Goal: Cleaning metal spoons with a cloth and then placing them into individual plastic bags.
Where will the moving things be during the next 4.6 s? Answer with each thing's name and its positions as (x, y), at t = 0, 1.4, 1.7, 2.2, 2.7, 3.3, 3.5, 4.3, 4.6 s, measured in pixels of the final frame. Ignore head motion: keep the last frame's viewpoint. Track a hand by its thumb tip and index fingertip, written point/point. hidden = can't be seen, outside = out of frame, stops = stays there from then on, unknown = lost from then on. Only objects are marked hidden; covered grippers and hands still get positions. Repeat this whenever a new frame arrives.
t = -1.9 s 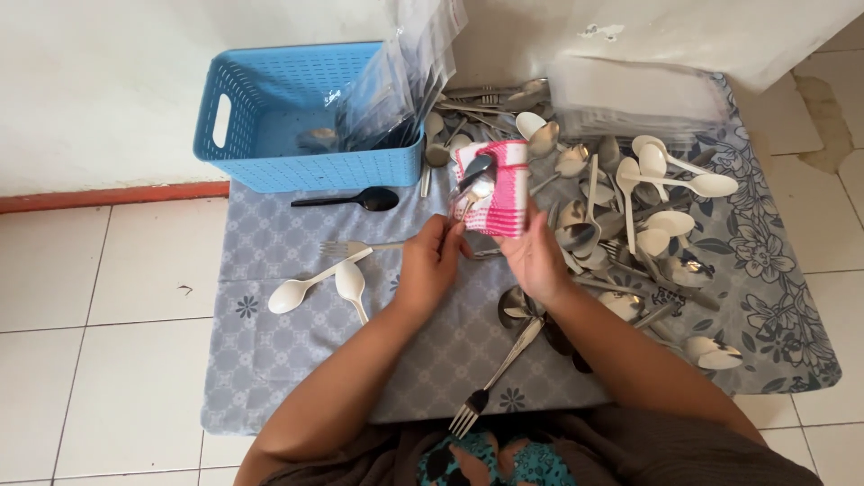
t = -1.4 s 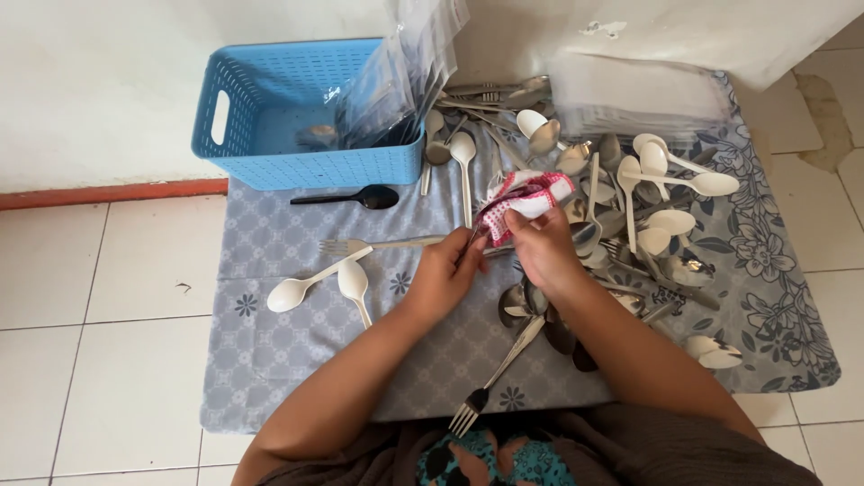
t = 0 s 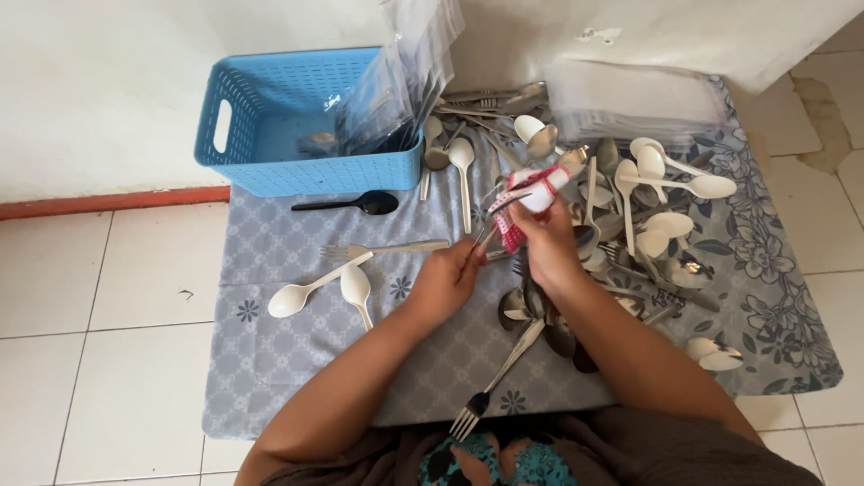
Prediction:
pink and white checked cloth: (532, 200) (559, 167) (528, 187) (514, 220) (533, 203) (578, 178) (567, 185) (568, 189) (541, 211)
metal spoon: (490, 229) (507, 242) (506, 258) (519, 271) (518, 265) (511, 251) (476, 219) (509, 225) (512, 215)
metal spoon: (483, 223) (478, 236) (480, 242) (487, 247) (493, 237) (484, 236) (449, 216) (481, 229) (480, 229)
left hand: (478, 252)/(480, 264) (480, 244)/(479, 279) (480, 243)/(483, 284) (493, 259)/(487, 288) (493, 250)/(490, 283) (483, 244)/(489, 278) (464, 233)/(468, 253) (478, 248)/(470, 268) (481, 249)/(472, 267)
right hand: (504, 204)/(523, 185) (580, 156)/(557, 143) (538, 189)/(514, 182) (488, 228)/(493, 205) (514, 204)/(536, 190) (555, 168)/(569, 167) (588, 159)/(566, 166) (560, 170)/(570, 167) (527, 191)/(536, 189)

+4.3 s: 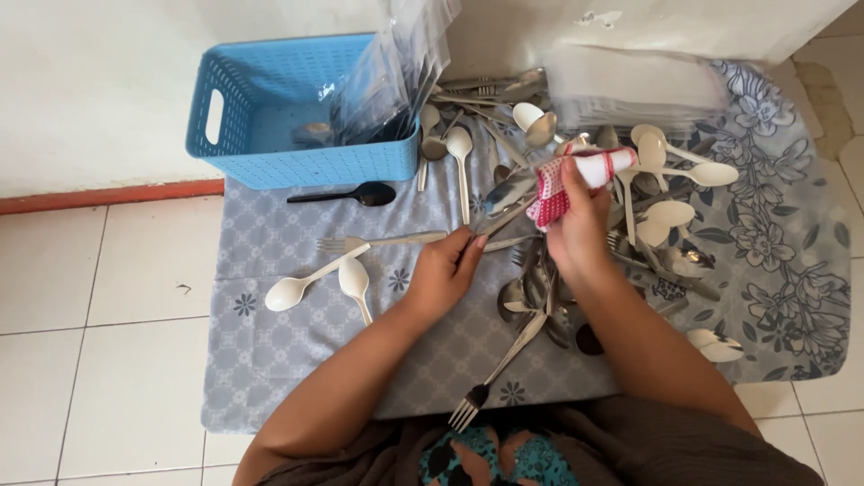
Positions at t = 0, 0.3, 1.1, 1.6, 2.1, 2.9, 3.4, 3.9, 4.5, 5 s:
pink and white checked cloth: (570, 180) (543, 201) (572, 182) (585, 173) (612, 162) (509, 223) (549, 198) (557, 190) (497, 234) (513, 217)
metal spoon: (510, 216) (513, 206) (502, 233) (506, 227) (515, 220) (560, 246) (562, 269) (569, 312) (563, 292) (564, 314)
metal spoon: (482, 220) (480, 221) (491, 246) (484, 245) (457, 232) (482, 247) (502, 233) (508, 239) (484, 216) (493, 224)
left hand: (479, 240)/(471, 260) (482, 240)/(473, 259) (494, 258)/(484, 278) (493, 257)/(480, 280) (477, 250)/(466, 273) (497, 274)/(483, 294) (497, 264)/(486, 283) (502, 287)/(484, 300) (492, 280)/(474, 293) (499, 283)/(479, 295)
right hand: (562, 160)/(572, 157) (528, 181)/(538, 180) (564, 161)/(576, 165) (570, 153)/(595, 149) (609, 142)/(611, 145) (467, 233)/(480, 221) (529, 176)/(537, 178) (544, 167)/(554, 167) (465, 252)/(471, 228) (484, 211)/(497, 201)

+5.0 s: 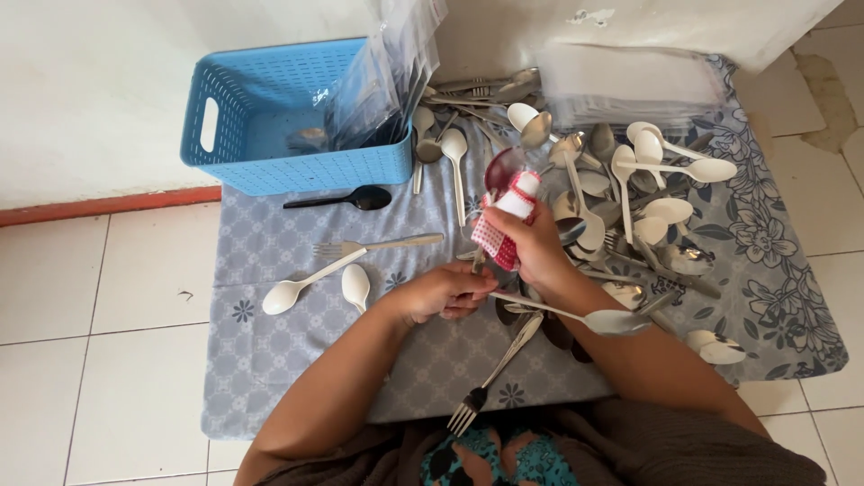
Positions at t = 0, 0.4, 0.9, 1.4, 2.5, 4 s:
pink and white checked cloth: (506, 216) (563, 180) (467, 199) stops
metal spoon: (560, 312) (568, 308) (515, 189) (501, 214) (393, 172) (452, 197)
metal spoon: (487, 223) (481, 215) (399, 209) (459, 211) (361, 199) (405, 213)
clear plastic bag: hidden hidden hidden hidden (622, 84) (494, 168)
left hand: (494, 283)/(475, 295) (487, 281)/(469, 298) (454, 226)/(461, 252) (481, 245)/(477, 266) (397, 207)/(413, 215) (440, 228)/(452, 232)
right hand: (478, 210)/(491, 200) (554, 158)/(569, 156) (495, 213)/(490, 178) (477, 228)/(463, 227) (568, 111)/(572, 118) (475, 204)/(463, 210)

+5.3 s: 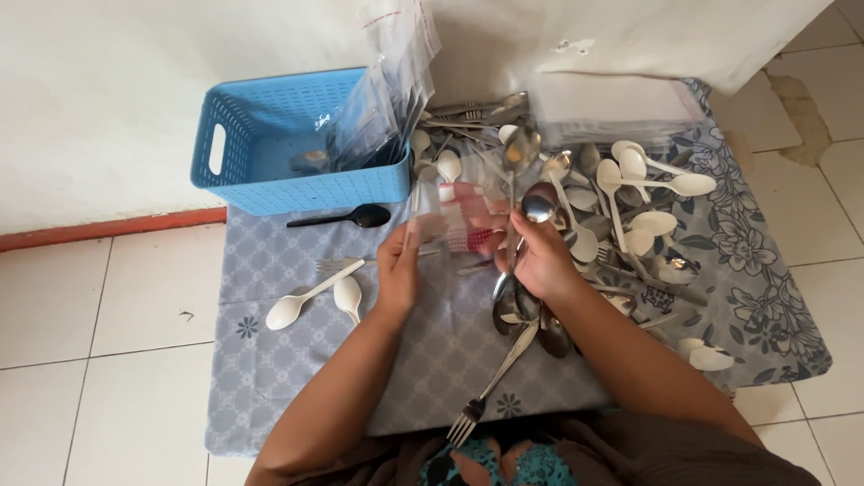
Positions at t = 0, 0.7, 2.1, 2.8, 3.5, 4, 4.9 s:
metal spoon: (513, 196) (489, 219) (470, 246) (464, 258) (422, 243) (426, 238) (418, 233)
metal spoon: (518, 248) (511, 257) (507, 281) (506, 282) (510, 269) (515, 262) (519, 268)
clear plastic bag: (459, 209) (419, 217) (398, 217) (406, 221) (402, 223) (402, 217) (407, 212)
left hand: (412, 224)/(434, 223) (369, 216)/(418, 201) (391, 211)/(397, 201) (415, 215)/(420, 206) (425, 220)/(428, 209) (445, 230)/(428, 197) (418, 225)/(422, 212)
right hand: (512, 209)/(498, 218) (487, 242)/(492, 255) (471, 255)/(472, 280) (469, 263)/(474, 290) (475, 260)/(470, 253) (487, 247)/(485, 253) (492, 241)/(492, 236)

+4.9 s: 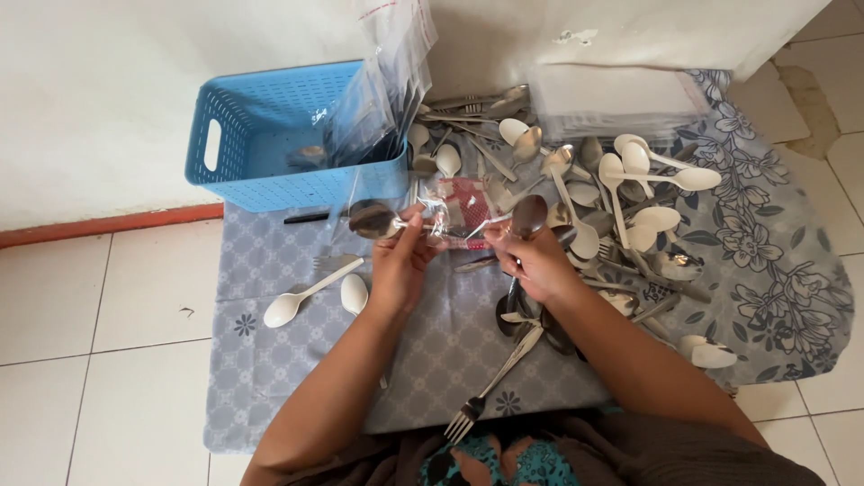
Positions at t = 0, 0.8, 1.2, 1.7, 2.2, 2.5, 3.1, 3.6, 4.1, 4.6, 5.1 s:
metal spoon: (416, 228) (392, 221) (381, 219) (403, 227) (410, 228) (414, 228) (370, 224) (385, 224) (407, 228) (418, 233) (429, 236)
metal spoon: (518, 263) (510, 265) (519, 267) (510, 254) (490, 238) (480, 235) (443, 218) (461, 199) (427, 212) (429, 223) (432, 231)
clear plastic bag: (405, 207) (383, 206) (378, 204) (386, 201) (391, 203) (396, 207) (389, 211) (399, 211) (400, 211) (402, 210) (414, 213)
left hand: (416, 220)/(420, 207) (390, 211)/(398, 199) (379, 209)/(386, 198) (408, 218)/(415, 201) (412, 220)/(421, 201) (433, 225)/(431, 204) (392, 207)/(377, 202) (411, 212)/(391, 199) (415, 210)/(423, 208) (423, 217)/(432, 212) (435, 229)/(440, 220)
right hand: (491, 236)/(491, 231) (492, 232)/(488, 237) (492, 238)/(494, 247) (496, 242)/(487, 213) (493, 246)/(489, 214) (489, 246)/(490, 212) (493, 239)/(493, 215) (525, 203)/(530, 198) (501, 220)/(503, 207) (477, 241)/(480, 219) (490, 228)/(496, 216)

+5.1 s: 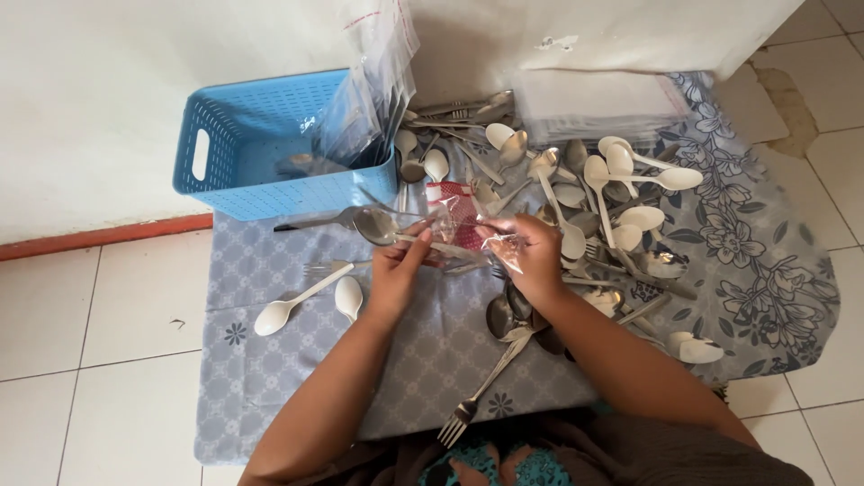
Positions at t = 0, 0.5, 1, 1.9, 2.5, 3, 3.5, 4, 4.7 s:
metal spoon: (419, 242) (407, 239) (415, 244) (408, 240) (409, 239) (402, 235) (393, 234) (403, 242) (402, 238)
metal spoon: (421, 236) (415, 220) (420, 224) (430, 210) (420, 205) (409, 202) (413, 205) (420, 211) (412, 212)
clear plastic bag: (402, 219) (397, 217) (397, 220) (399, 218) (396, 217) (385, 215) (391, 219) stops
left hand: (424, 234)/(429, 225) (421, 229)/(423, 212) (427, 239)/(419, 203) (428, 237)/(416, 206) (421, 230)/(418, 207) (412, 228)/(408, 203) (420, 233)/(411, 209) (429, 239)/(419, 215) (431, 238)/(421, 212)
right hand: (478, 232)/(484, 219) (475, 235)/(476, 225) (473, 240)/(474, 224) (487, 231)/(495, 235) (486, 228)/(485, 217) (473, 240)/(471, 233) (481, 235)/(482, 232) (500, 221)/(498, 197) (488, 224)/(490, 199)

